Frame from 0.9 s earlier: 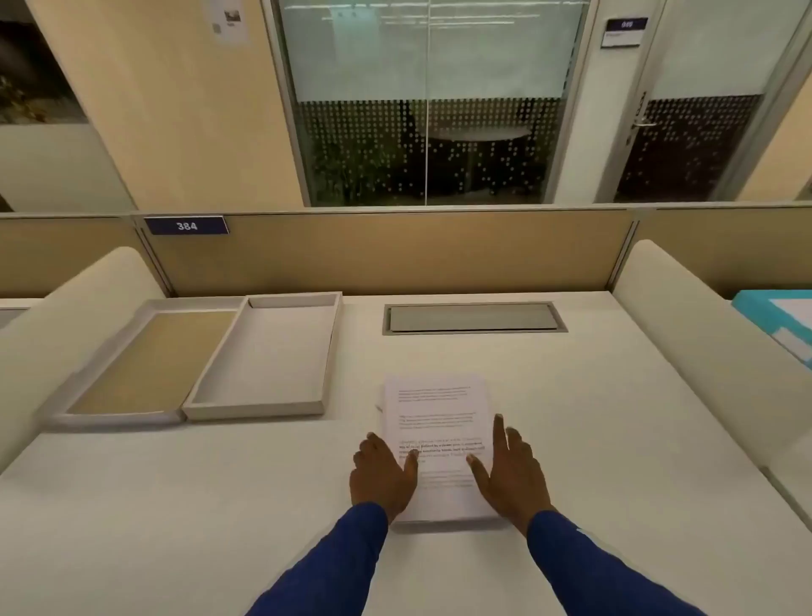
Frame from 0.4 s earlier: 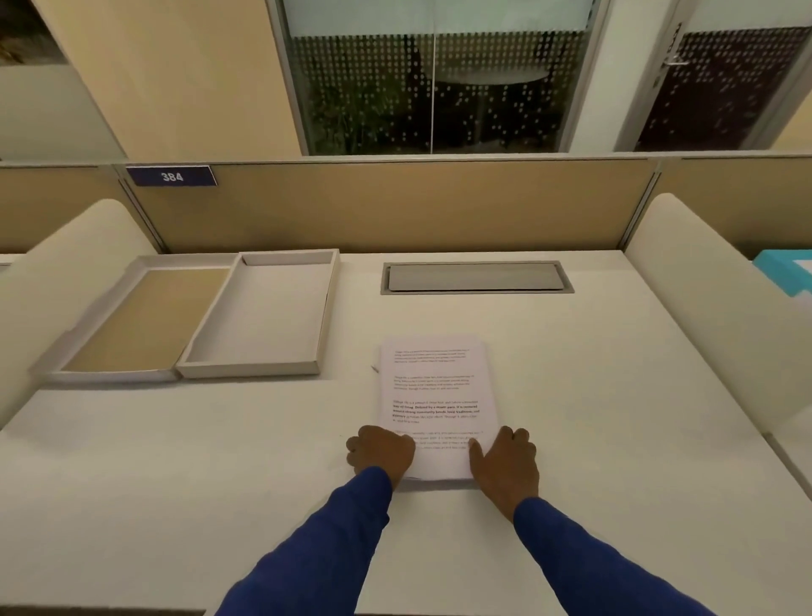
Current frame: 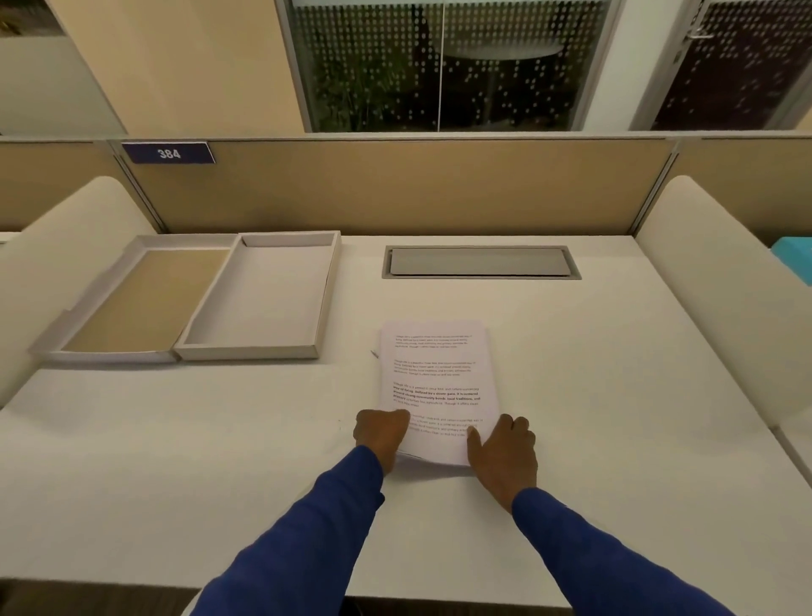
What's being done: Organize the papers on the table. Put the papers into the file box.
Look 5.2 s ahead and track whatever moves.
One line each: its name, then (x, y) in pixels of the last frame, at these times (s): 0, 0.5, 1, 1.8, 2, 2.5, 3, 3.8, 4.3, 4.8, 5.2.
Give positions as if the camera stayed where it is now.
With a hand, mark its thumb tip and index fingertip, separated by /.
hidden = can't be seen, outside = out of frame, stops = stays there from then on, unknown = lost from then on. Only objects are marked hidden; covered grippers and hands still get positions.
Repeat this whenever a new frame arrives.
stack of printed papers: (438, 391) (437, 390) (442, 385) (439, 350) (440, 334) (432, 338) (433, 331) (440, 346) (440, 349) (403, 363) (305, 312)
left hand: (407, 418)/(397, 421) (399, 408)/(393, 413) (408, 407)/(408, 381) (392, 389)/(394, 353) (395, 368)/(390, 337) (359, 269)/(390, 294) (383, 277)/(404, 284) (408, 341)/(396, 319) (406, 371)/(397, 356) (364, 395)/(358, 366) (269, 343)/(270, 318)
right hand: (473, 424)/(497, 425) (474, 425)/(500, 422) (475, 416)/(504, 418) (475, 351)/(476, 328) (478, 341)/(485, 314) (520, 275)/(500, 274) (492, 281)/(479, 276) (471, 348)/(473, 334) (471, 374)/(475, 359) (432, 364)/(436, 351) (340, 311)/(338, 305)

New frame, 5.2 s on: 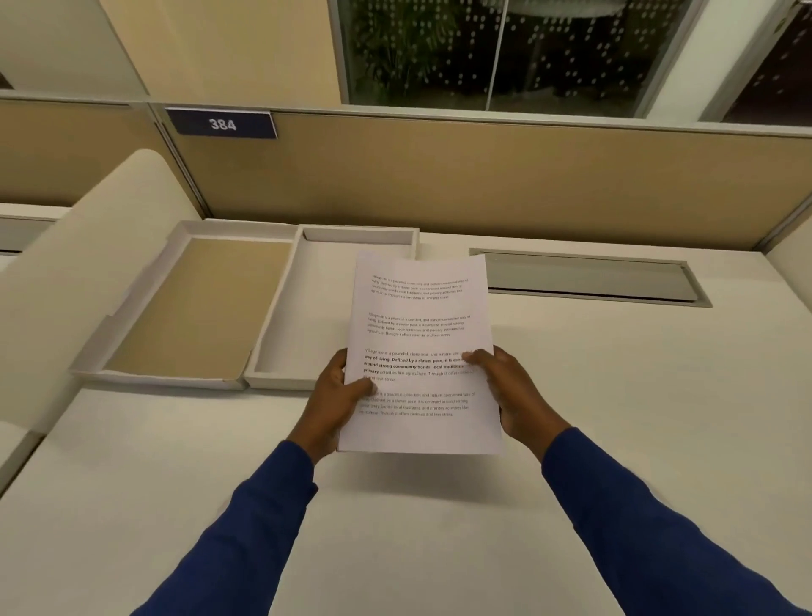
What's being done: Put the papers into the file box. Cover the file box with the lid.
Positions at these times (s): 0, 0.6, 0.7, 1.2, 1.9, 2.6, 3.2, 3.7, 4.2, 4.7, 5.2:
stack of printed papers: (420, 353) (342, 298) (341, 299) (343, 299) (334, 304) (334, 304) hidden hidden hidden hidden hidden
green and white box lid: (194, 305) (194, 305) (194, 305) (194, 305) (192, 301) (263, 222) (340, 294) (342, 308) (342, 313) (346, 314) (361, 290)
left hand: (374, 389)/(371, 355) (307, 325)/(301, 312) (307, 323)/(302, 311) (312, 316)/(285, 302) (189, 372)/(161, 372) (229, 325)/(191, 285) (286, 372)/(294, 335) (270, 359)/(242, 336) (275, 374)/(247, 347) (280, 379)/(252, 354) (302, 346)/(275, 324)
right hand: (465, 355)/(459, 345) (376, 305)/(371, 301) (377, 309)/(372, 303) (372, 292)/(401, 282) (405, 339)/(419, 323) (401, 351)/(415, 334) (398, 312)/(414, 316) (399, 343)/(415, 337) (397, 357)/(420, 333) (397, 357)/(418, 330) (412, 326)/(429, 303)

